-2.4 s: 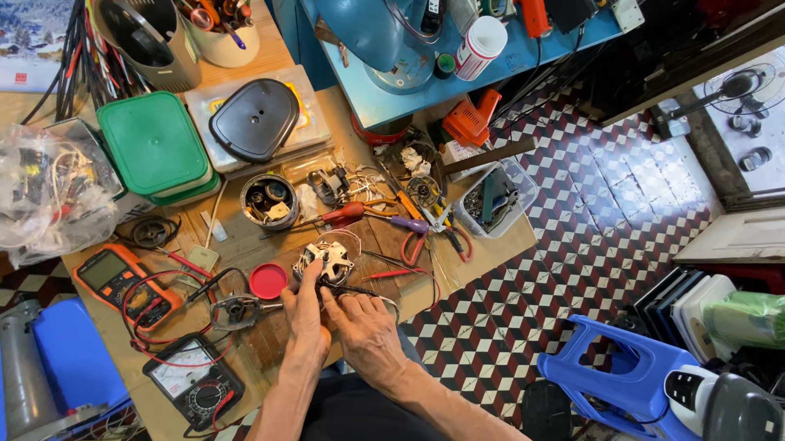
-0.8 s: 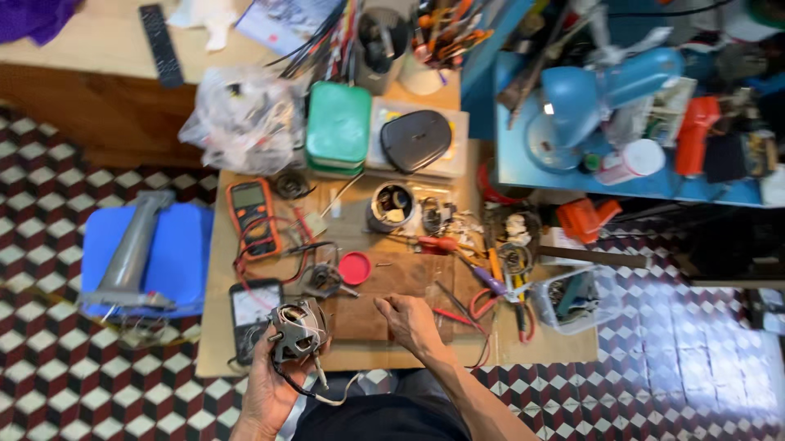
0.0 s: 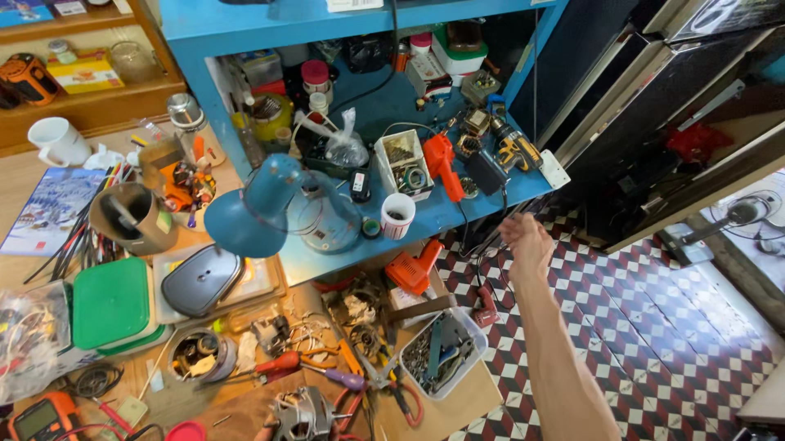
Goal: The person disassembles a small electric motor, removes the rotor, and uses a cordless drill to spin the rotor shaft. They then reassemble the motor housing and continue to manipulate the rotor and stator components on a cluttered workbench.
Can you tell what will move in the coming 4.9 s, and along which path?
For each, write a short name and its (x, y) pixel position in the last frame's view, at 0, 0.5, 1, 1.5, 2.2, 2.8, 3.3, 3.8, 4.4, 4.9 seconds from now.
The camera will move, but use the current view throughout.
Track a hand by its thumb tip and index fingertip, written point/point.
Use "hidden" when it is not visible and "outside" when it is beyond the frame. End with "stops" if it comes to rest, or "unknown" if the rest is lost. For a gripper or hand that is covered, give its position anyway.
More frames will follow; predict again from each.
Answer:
small electric motor with wires: (303, 414) (298, 404) (294, 393) (289, 382) (247, 440) outside (245, 439) (242, 440) outside outside
yellow and black cordless drill: (515, 147) (513, 144) (529, 149) (533, 257) (381, 408) (371, 408) outside (361, 401) (350, 408) (354, 412)
right hand: (528, 214)/(514, 216) (494, 153)/(496, 159) (507, 159)/(507, 160) (511, 277)/(490, 265) outside/(388, 418) outside/(383, 428) outside/(370, 415) (370, 431)/(373, 412) outside/(363, 421) outside/(369, 435)

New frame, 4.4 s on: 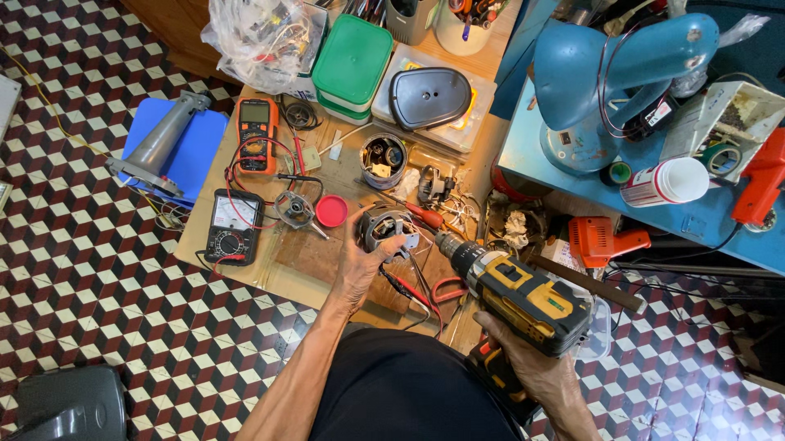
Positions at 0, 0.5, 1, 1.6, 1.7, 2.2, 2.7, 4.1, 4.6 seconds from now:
small electric motor with wires: (388, 232) (388, 233) (388, 235) (391, 229) (392, 230) (394, 235) (394, 235) (394, 246) (387, 247)
yellow and black cordless drill: (522, 298) (516, 302) (505, 308) (497, 324) (495, 324) (470, 303) (471, 303) (454, 275) (452, 267)
left hand: (399, 243)/(376, 210) (396, 243)/(374, 212) (397, 247)/(377, 215) (390, 220)/(380, 215) (391, 219)/(382, 214) (398, 227)/(373, 227) (399, 226)/(374, 221) (397, 232)/(379, 228) (392, 233)/(374, 231)
right hand: (485, 322)/(491, 309) (478, 325)/(482, 322) (472, 332)/(476, 309) (483, 372)/(482, 350) (478, 371)/(475, 349) (450, 333)/(458, 313) (452, 331)/(460, 314) (424, 311)/(430, 278) (414, 305)/(421, 282)

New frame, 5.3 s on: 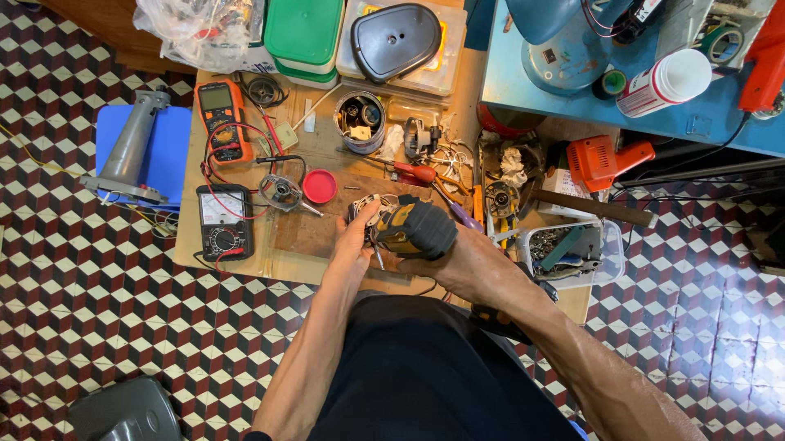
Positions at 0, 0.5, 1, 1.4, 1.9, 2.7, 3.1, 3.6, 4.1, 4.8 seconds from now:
small electric motor with wires: (372, 217) (371, 217) (288, 261) (288, 262) (296, 233) (326, 221) (330, 215) (334, 215) (294, 229) (335, 225)
yellow and black cordless drill: (416, 229) (420, 232) (477, 251) (427, 226) (439, 212) stops
thin metal screw: (352, 187) (352, 187) (352, 187) (352, 187) (352, 203) (351, 227) (353, 227) hidden hidden hidden
left hand: (375, 204)/(357, 205) (372, 205)/(355, 205) (267, 257)/(280, 249) (274, 259)/(273, 249) (277, 228)/(288, 223) (312, 210)/(317, 215) (317, 203)/(324, 207) (321, 205)/(320, 206) (277, 220)/(285, 217) (330, 215)/(335, 210)
right hand: (395, 272)/(397, 241) (408, 274)/(412, 241) (458, 271)/(460, 268) (429, 244)/(437, 242) (364, 209)/(361, 192) (354, 229)/(361, 224) (358, 235)/(365, 226) (351, 236)/(350, 216) (394, 195)/(404, 200) (402, 206)/(409, 203)

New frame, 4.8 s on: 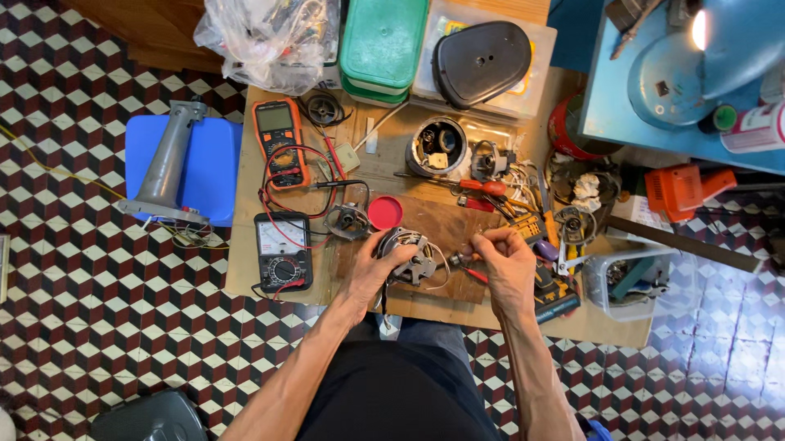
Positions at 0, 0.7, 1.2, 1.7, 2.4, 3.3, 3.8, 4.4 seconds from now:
small electric motor with wires: (406, 255) (435, 266) (432, 263) (436, 269) (432, 252) (445, 255) (438, 224) (445, 225)
yellow and black cordless drill: (527, 233) (527, 233) (527, 233) (527, 233) (500, 249) (601, 321) (584, 315) (578, 306)
left hand: (409, 250)/(399, 233) (449, 272)/(427, 240) (449, 270)/(426, 238) (447, 279)/(437, 245) (443, 254)/(418, 230) (455, 261)/(434, 233) (448, 226)/(433, 201) (455, 230)/(439, 203)
right hand: (477, 235)/(481, 230) (454, 246)/(454, 242) (447, 248)/(453, 240) (441, 247)/(443, 232) (501, 284)/(520, 260) (552, 336)/(557, 327) (531, 332)/(533, 323) (529, 324)/(530, 317)

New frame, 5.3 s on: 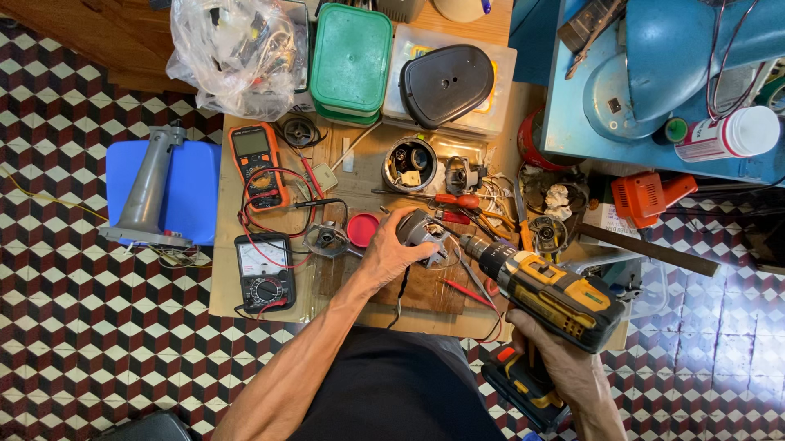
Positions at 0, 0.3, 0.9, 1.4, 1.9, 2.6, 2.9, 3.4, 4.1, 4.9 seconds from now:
small electric motor with wires: (422, 235) (421, 240) (420, 240) (419, 243) (414, 246) (404, 236) (405, 233) (404, 234) (396, 230) (403, 226)
yellow and black cordless drill: (558, 301) (555, 302) (551, 306) (546, 309) (538, 313) (538, 336) (528, 331) (528, 329) (522, 330) (513, 305)
left hand: (433, 251)/(415, 212) (434, 254)/(413, 214) (432, 256)/(410, 214) (430, 258)/(410, 216) (427, 261)/(406, 220) (411, 237)/(393, 216) (407, 233)/(397, 215) (406, 232)/(394, 215) (397, 228)/(387, 214) (401, 226)/(393, 203)
right hand: (514, 316)/(515, 314) (517, 315)/(512, 306) (514, 314)/(507, 304) (511, 317)/(504, 312) (504, 324)/(499, 321) (501, 354)/(500, 346) (491, 349)/(495, 344) (494, 346)/(496, 339) (489, 347)/(490, 342) (477, 324)/(485, 327)

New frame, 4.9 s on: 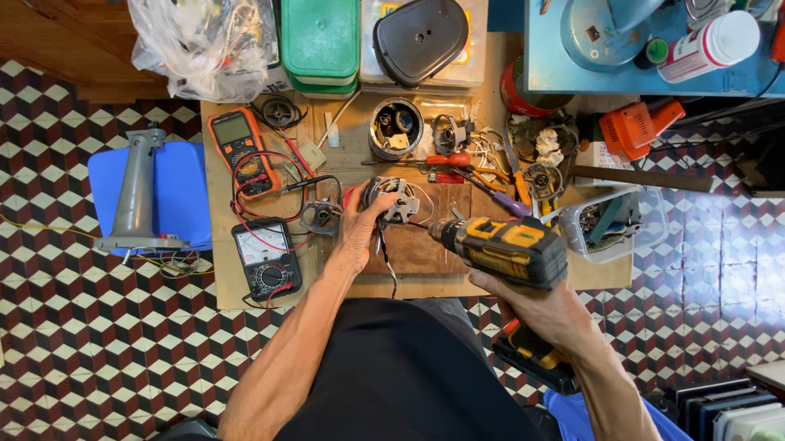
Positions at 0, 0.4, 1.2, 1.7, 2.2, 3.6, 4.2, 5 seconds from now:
small electric motor with wires: (391, 201) (389, 201) (398, 133) (401, 142) (396, 135) (388, 131) (390, 128) (387, 179)
yellow and black cordless drill: (509, 251) (497, 240) (489, 162) (497, 161) (501, 172) (483, 171) (499, 186) (438, 188)
left hand: (389, 199)/(378, 181) (386, 196)/(374, 183) (389, 119)/(380, 110) (398, 127)/(384, 110) (395, 119)/(369, 103) (394, 115)/(362, 99) (395, 116)/(366, 100) (354, 165)/(374, 167)
right hand: (478, 280)/(486, 283) (470, 268)/(480, 245) (452, 190)/(460, 170) (463, 182)/(464, 178) (470, 192)/(469, 182) (457, 196)/(460, 176) (479, 214)/(483, 196) (442, 201)/(459, 187)

